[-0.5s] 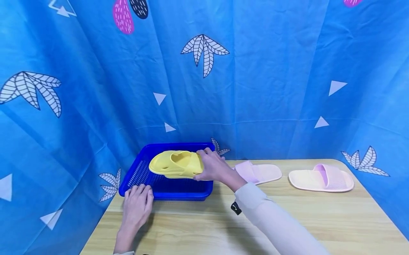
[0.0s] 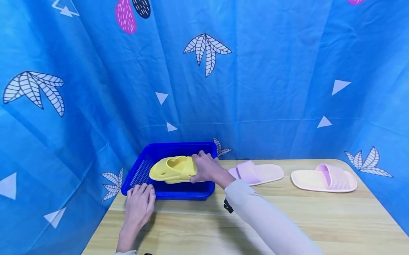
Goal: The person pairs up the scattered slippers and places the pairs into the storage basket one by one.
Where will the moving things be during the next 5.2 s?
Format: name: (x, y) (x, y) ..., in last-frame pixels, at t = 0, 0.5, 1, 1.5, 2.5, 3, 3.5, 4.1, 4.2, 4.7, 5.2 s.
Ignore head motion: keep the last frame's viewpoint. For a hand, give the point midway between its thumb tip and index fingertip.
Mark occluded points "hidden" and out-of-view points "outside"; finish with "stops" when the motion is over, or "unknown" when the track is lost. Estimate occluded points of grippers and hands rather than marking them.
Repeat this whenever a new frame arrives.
nested pair of yellow slippers: (180, 169) (176, 174) (174, 177) (173, 180) stops
left hand: (149, 192) (149, 192) (149, 191) (149, 191) (149, 192) (149, 191) (149, 190) (155, 185) (157, 183) (166, 179) (174, 178)
right hand: (188, 170) (183, 175) (180, 177) (181, 183) (182, 176) (185, 176) (189, 177) (198, 176) (201, 176) (209, 177) (220, 177)

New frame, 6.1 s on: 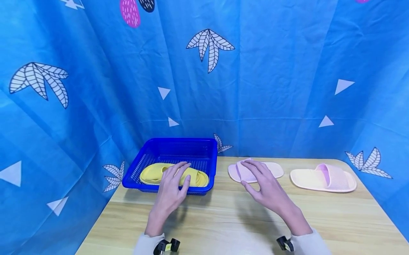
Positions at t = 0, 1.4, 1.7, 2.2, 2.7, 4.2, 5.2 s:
left hand: (187, 171) (220, 167) (227, 167) (237, 166) (243, 164) (255, 160) (257, 166)
right hand: (240, 173) (276, 177) (282, 178) (292, 178) (301, 176) (324, 176) (327, 177)

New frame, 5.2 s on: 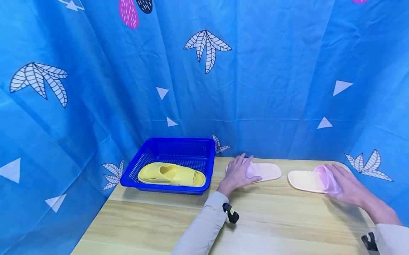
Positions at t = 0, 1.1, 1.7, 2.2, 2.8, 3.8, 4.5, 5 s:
pink slipper: (255, 172) (255, 171) (254, 173) (256, 172) (256, 171) (246, 171) (227, 171) (216, 171)
pink slipper: (321, 181) (321, 182) (323, 184) (329, 184) (329, 182) (336, 180) (330, 176) (323, 175)
left hand: (255, 167) (251, 169) (250, 171) (251, 169) (251, 167) (239, 168) (219, 168) (209, 170)
right hand: (325, 179) (326, 183) (328, 186) (334, 183) (337, 183) (342, 180) (337, 177) (331, 178)

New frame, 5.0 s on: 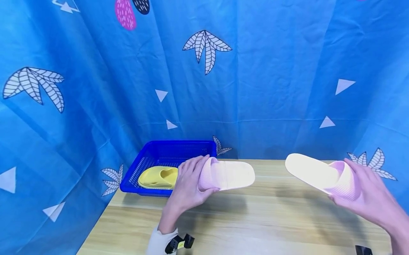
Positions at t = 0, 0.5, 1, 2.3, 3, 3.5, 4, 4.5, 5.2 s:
pink slipper: (219, 175) (215, 174) (213, 173) (216, 175) (218, 176) (219, 177) (221, 177) (223, 178) (226, 181)
pink slipper: (331, 178) (327, 177) (321, 178) (307, 181) (301, 182) (298, 184) (296, 184) (293, 186) (289, 188)
left hand: (211, 173) (207, 173) (206, 172) (208, 174) (210, 174) (211, 175) (212, 176) (214, 177) (218, 179)
right hand: (337, 179) (333, 179) (327, 180) (313, 184) (304, 185) (302, 185) (299, 186) (297, 187) (293, 188)

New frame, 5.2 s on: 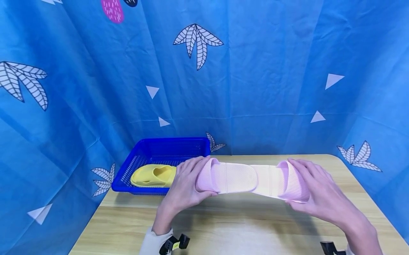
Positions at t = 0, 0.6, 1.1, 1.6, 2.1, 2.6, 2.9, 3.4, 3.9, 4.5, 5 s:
pink slipper: (219, 178) (221, 178) (223, 179) (224, 181) (225, 182) (227, 183) (227, 183) (228, 184) (230, 184) (232, 185) (234, 186)
pink slipper: (281, 182) (278, 183) (275, 184) (273, 184) (271, 185) (271, 186) (271, 187) (270, 188) (272, 188) (269, 189) (267, 190)
right hand: (286, 182) (282, 183) (280, 184) (278, 184) (276, 186) (274, 186) (272, 187) (271, 187) (269, 188) (266, 189) (263, 189)

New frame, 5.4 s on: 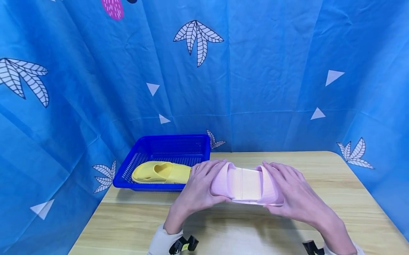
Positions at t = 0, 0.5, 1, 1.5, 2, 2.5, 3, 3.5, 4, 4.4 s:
pink slipper: (265, 187) (263, 188) (261, 188) (259, 188) (257, 189) (255, 189) (254, 189) stops
left hand: (226, 182) (227, 182) (227, 182) (229, 183) (229, 183) (231, 184) (232, 185) (234, 185) stops
right hand: (262, 186) (260, 187) (257, 188) (255, 189) (254, 188) (252, 188) (251, 189) stops

